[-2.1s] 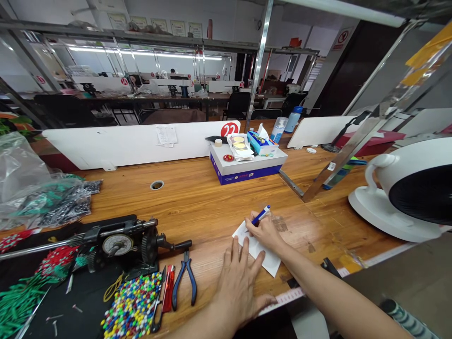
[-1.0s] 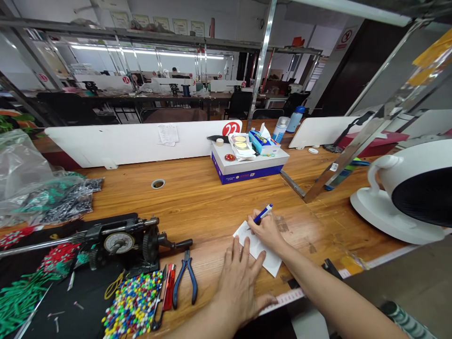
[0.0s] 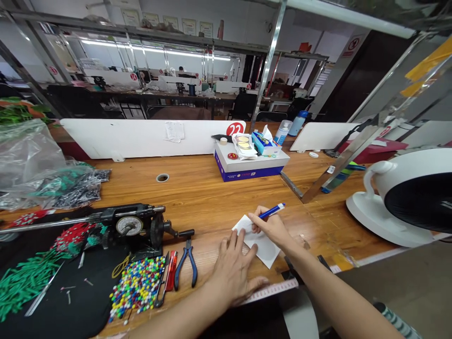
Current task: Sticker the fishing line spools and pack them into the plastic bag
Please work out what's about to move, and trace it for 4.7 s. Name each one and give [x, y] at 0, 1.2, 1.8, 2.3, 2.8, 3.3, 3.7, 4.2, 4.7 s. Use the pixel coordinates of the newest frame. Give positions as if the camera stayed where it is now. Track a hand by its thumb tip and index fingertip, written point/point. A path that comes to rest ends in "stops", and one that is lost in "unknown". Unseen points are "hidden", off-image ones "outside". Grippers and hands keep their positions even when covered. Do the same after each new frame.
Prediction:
blue and white pen: [270, 213] [261, 222] [262, 221] [263, 220] [268, 215] stops
right hand: [248, 214]/[255, 221] [247, 223]/[252, 230] [247, 220]/[253, 230] [247, 220]/[253, 229] [253, 216]/[259, 226] stops

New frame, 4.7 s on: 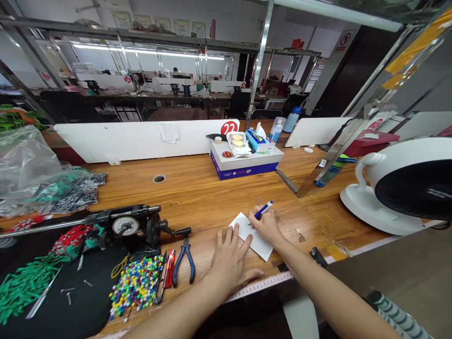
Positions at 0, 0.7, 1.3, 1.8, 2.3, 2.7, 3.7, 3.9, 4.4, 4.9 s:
blue and white pen: [262, 211] [263, 211] [266, 221] [266, 223] [267, 221] stops
left hand: [268, 275]/[252, 236] [267, 276]/[252, 236] [267, 289]/[259, 239] [267, 290]/[259, 239] [267, 290]/[259, 240] [267, 290]/[258, 240] [269, 292]/[258, 241] [269, 291]/[258, 240] [267, 288]/[258, 241] [271, 284]/[252, 246]
right hand: [249, 212]/[255, 222] [250, 212]/[255, 222] [248, 225]/[257, 232] [250, 227]/[257, 233] [249, 225]/[259, 233] [251, 224]/[260, 232] stops

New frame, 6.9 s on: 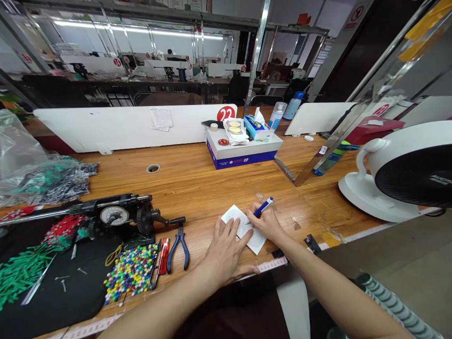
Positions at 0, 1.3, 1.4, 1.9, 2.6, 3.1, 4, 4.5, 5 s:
blue and white pen: [262, 208] [263, 207] [263, 207] [263, 207] [264, 206] [264, 206] [220, 136] hidden hidden
right hand: [247, 211]/[254, 219] [249, 208]/[255, 217] [249, 208]/[255, 217] [250, 208]/[256, 217] [251, 207]/[258, 216] [251, 207]/[258, 216] [219, 141]/[222, 145] [205, 125]/[213, 125] [240, 236]/[243, 215]

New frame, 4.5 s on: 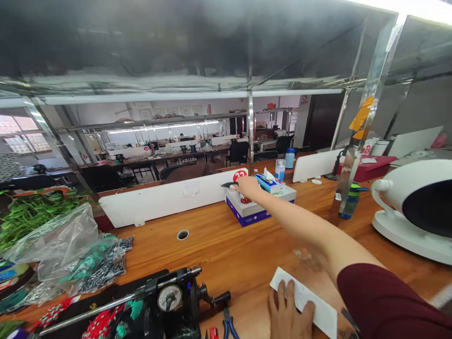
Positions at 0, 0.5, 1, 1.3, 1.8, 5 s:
white paper label: [304, 299] [312, 291] outside hidden hidden hidden
left hand: [325, 331]/[310, 299] [278, 268]/[276, 260] [392, 302]/[365, 290] outside unknown
right hand: [235, 186]/[240, 185] [305, 310]/[297, 276] outside/[406, 329] outside unknown

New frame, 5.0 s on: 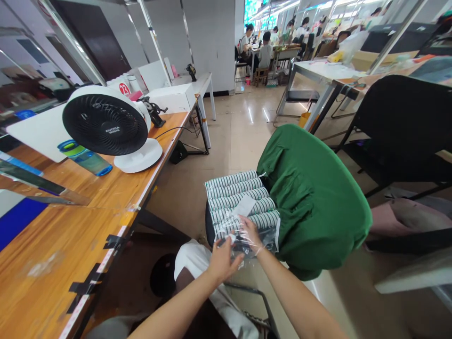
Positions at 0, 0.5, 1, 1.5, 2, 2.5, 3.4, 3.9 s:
left hand: [238, 254]/[234, 235] [223, 246]/[217, 244] unknown

